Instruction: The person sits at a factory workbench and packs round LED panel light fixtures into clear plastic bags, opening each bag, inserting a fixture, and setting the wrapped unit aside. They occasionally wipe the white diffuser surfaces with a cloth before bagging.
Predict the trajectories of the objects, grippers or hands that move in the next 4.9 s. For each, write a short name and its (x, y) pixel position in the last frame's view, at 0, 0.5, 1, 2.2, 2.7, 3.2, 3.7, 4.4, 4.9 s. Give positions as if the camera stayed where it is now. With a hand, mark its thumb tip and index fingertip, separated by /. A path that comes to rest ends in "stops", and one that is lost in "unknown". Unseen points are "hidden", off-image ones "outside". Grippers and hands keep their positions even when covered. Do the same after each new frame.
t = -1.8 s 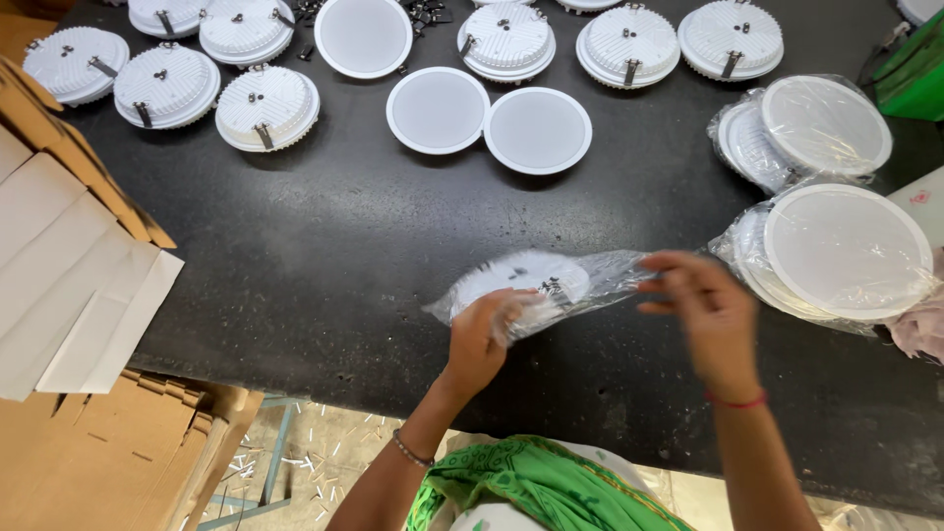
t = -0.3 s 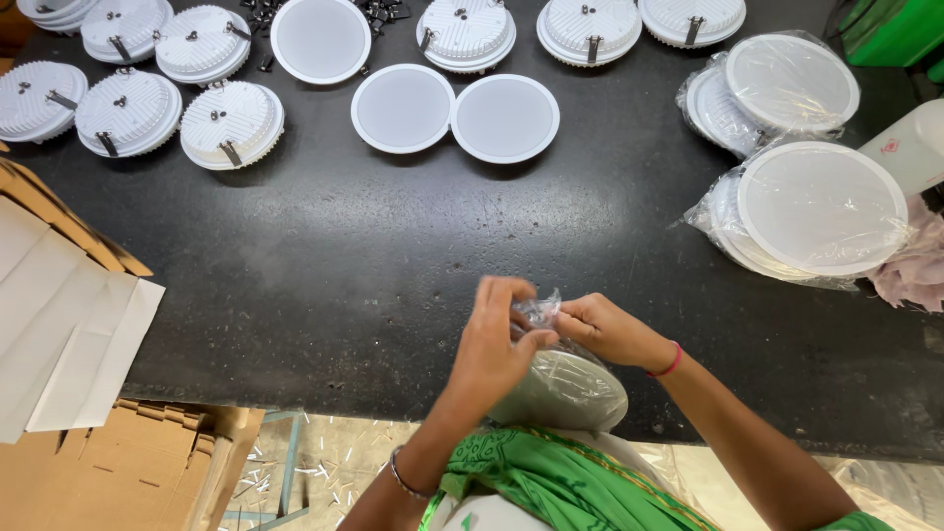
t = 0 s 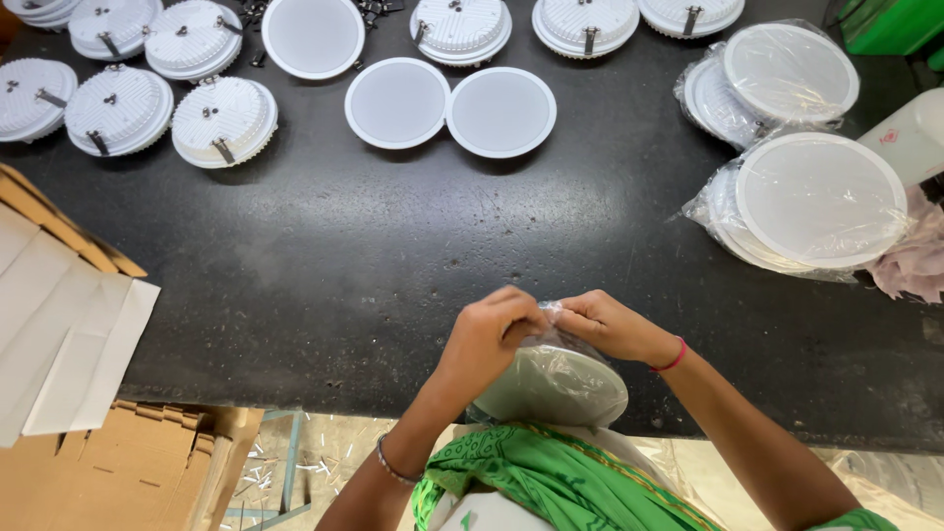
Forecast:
round white LED panel light: (555, 385) (561, 385) (801, 199) (808, 195) stops
clear plastic bag: (553, 369) (561, 370) (791, 203) (803, 200) stops
clear plastic bag: hidden hidden hidden hidden hidden outside (537, 312) (451, 283) (409, 275)
left hand: (538, 323)/(541, 319) (530, 333)/(551, 321) (486, 314)/(484, 277) (592, 362)/(606, 347) (580, 364)/(593, 347) (710, 459)/(739, 394) (476, 278)/(480, 271) (369, 280)/(353, 280) (491, 319)/(452, 276)
right hand: (554, 316)/(553, 334) (561, 346)/(547, 334) (758, 262)/(775, 217) (656, 436)/(659, 430) (701, 418)/(703, 415) outside (675, 288)/(670, 278) (537, 235)/(530, 243) (502, 240)/(501, 253)

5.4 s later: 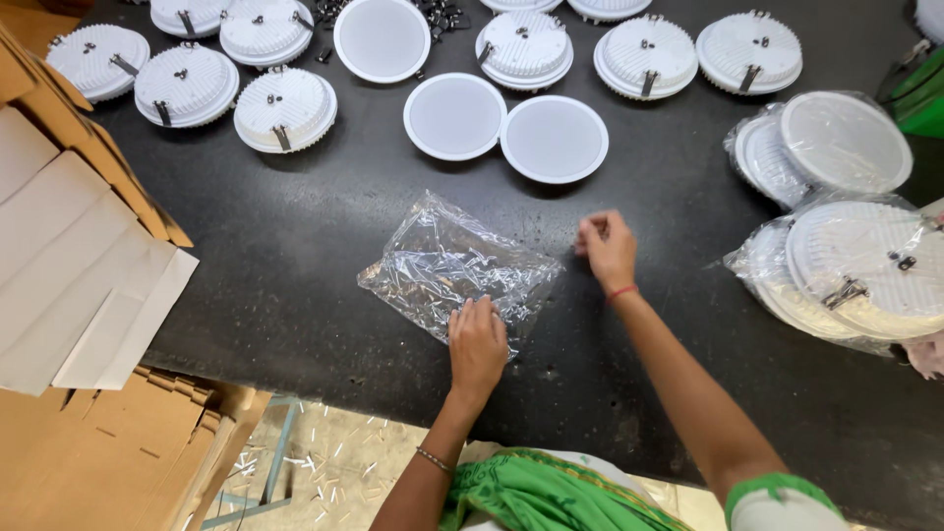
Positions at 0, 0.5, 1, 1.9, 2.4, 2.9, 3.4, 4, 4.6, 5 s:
round white LED panel light: (555, 139) (554, 137) (604, 221) (543, 355) (525, 345) (533, 326) (512, 303) (520, 293) (557, 412) (563, 414)
clear plastic bag: (460, 274) (455, 272) (435, 284) (424, 314) (424, 296) (485, 295) (523, 312) (544, 295) (540, 374) (561, 390)
left hand: (494, 315)/(491, 307) (496, 327)/(511, 311) (494, 323)/(513, 279) (507, 356)/(521, 301) (506, 359)/(534, 307) (561, 376)/(603, 331) (508, 397)/(521, 327) (478, 298)/(488, 301) (497, 329)/(514, 336) (545, 343)/(536, 325)
right hand: (577, 224)/(583, 220) (585, 158)/(575, 135) (665, 233)/(656, 220) (596, 324)/(579, 322) (591, 334)/(578, 324) (600, 334)/(587, 325) (572, 307)/(565, 297) (645, 303)/(620, 304) (575, 379)/(557, 360) (566, 342)/(560, 346)

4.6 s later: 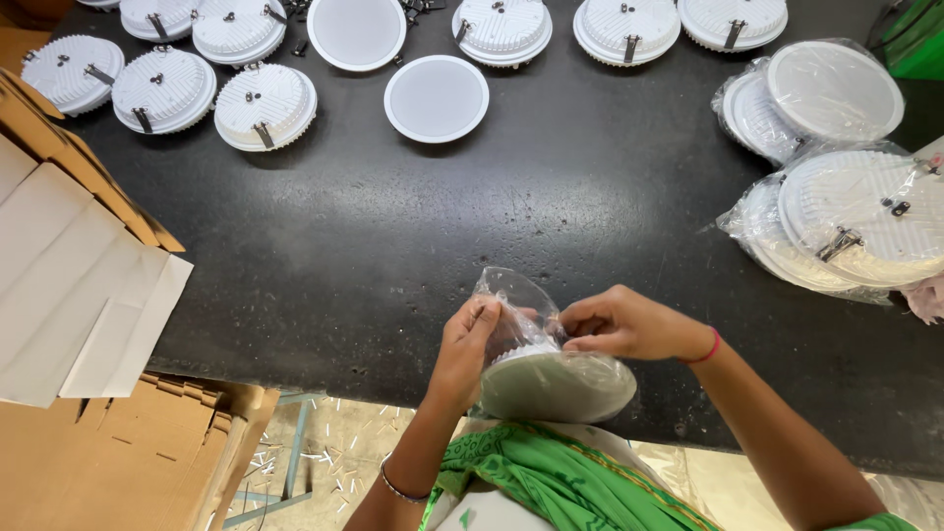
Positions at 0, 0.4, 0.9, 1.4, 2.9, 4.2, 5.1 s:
round white LED panel light: (558, 383) (564, 385) (559, 386) (554, 385) (820, 85) stops
clear plastic bag: (538, 347) (560, 361) (559, 362) (555, 369) (821, 87) stops
round white LED panel light: (437, 99) (437, 99) (437, 99) (437, 99) (432, 88) (606, 246) (606, 246)
left hand: (491, 305)/(509, 311) (539, 314)/(529, 297) (564, 327)/(541, 297) (517, 344)/(550, 336) (428, 125)/(396, 118) (438, 255)/(413, 232) (743, 387)/(765, 298)
right hand: (571, 348)/(553, 331) (562, 313)/(557, 318) (560, 316)/(549, 324) (557, 320)/(550, 335) (740, 219)/(748, 198) (680, 446)/(713, 431) (873, 448)/(872, 429)

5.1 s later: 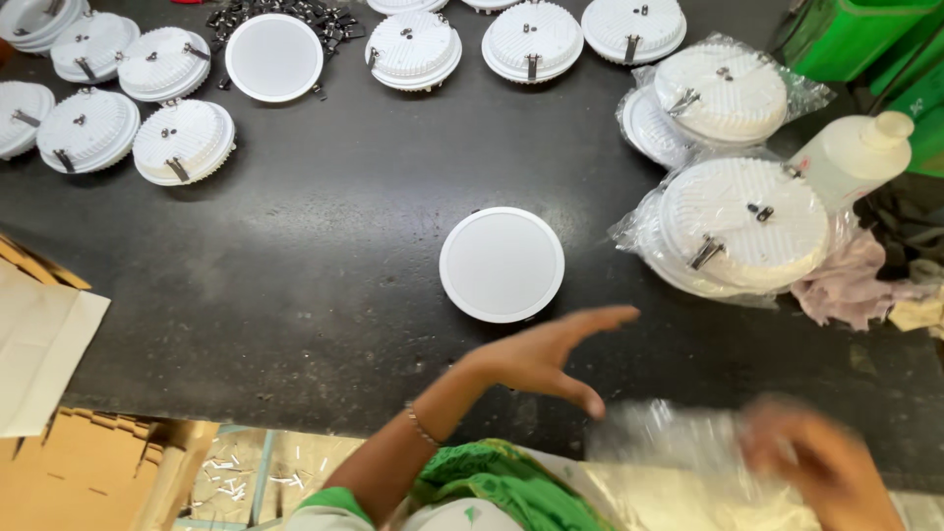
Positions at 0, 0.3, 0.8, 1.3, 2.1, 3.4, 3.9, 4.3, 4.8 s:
round white LED panel light: (501, 264) (501, 264) (501, 264) (501, 264) (501, 264) (501, 264) (501, 264) (495, 261) (480, 231)
clear plastic bag: (679, 450) (490, 303) (312, 263) (315, 258) (298, 272) (290, 298) (295, 311) stops
left hand: (593, 402)/(618, 311) (449, 278)/(455, 275) (265, 286)/(259, 277) (358, 307)/(348, 291) (339, 304)/(336, 280) (222, 308)/(201, 300) (343, 268)/(313, 235) (411, 335)/(369, 279) (395, 311)/(374, 278)
right hand: (753, 456)/(752, 437) (569, 257)/(570, 248) (439, 188)/(430, 174) (363, 329)/(364, 299) (386, 321)/(383, 304) (386, 329)/(392, 282) (421, 348)/(413, 327) (528, 315)/(504, 282) (460, 300)/(458, 257)

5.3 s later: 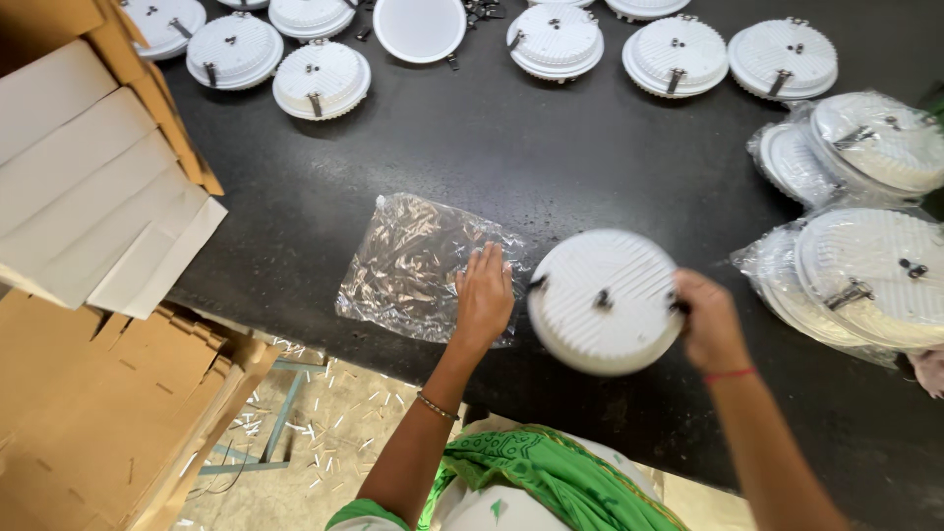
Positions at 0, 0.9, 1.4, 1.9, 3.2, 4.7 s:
round white LED panel light: (606, 301) (547, 305) (544, 297) (534, 275) (547, 375) (549, 380)
clear plastic bag: (431, 268) (520, 282) (546, 312) (551, 283) (552, 343) (557, 353)
left hand: (509, 268)/(497, 247) (623, 329)/(623, 294) (505, 385)/(531, 301) (526, 311)/(555, 298) (564, 345)/(552, 292) (555, 327)/(559, 308)
right hand: (677, 278)/(661, 274) (618, 324)/(602, 316) (597, 331)/(592, 314) (618, 359)/(598, 339) (560, 324)/(555, 321) (567, 316)/(557, 332)

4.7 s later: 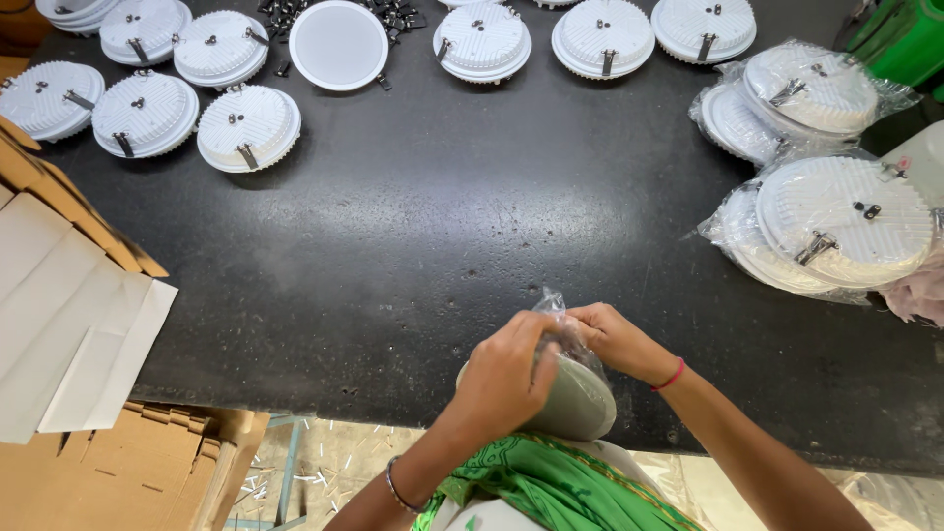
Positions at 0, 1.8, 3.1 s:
round white LED panel light: (558, 395) (660, 177) (660, 177)
clear plastic bag: (561, 369) (662, 178) (662, 178)
round white LED panel light: (248, 128) (248, 128) (451, 269)
left hand: (554, 347)/(554, 326) (463, 288)/(465, 266) (421, 310)/(414, 308)
right hand: (560, 324)/(553, 340) (666, 234)/(659, 233) (510, 275)/(523, 258)

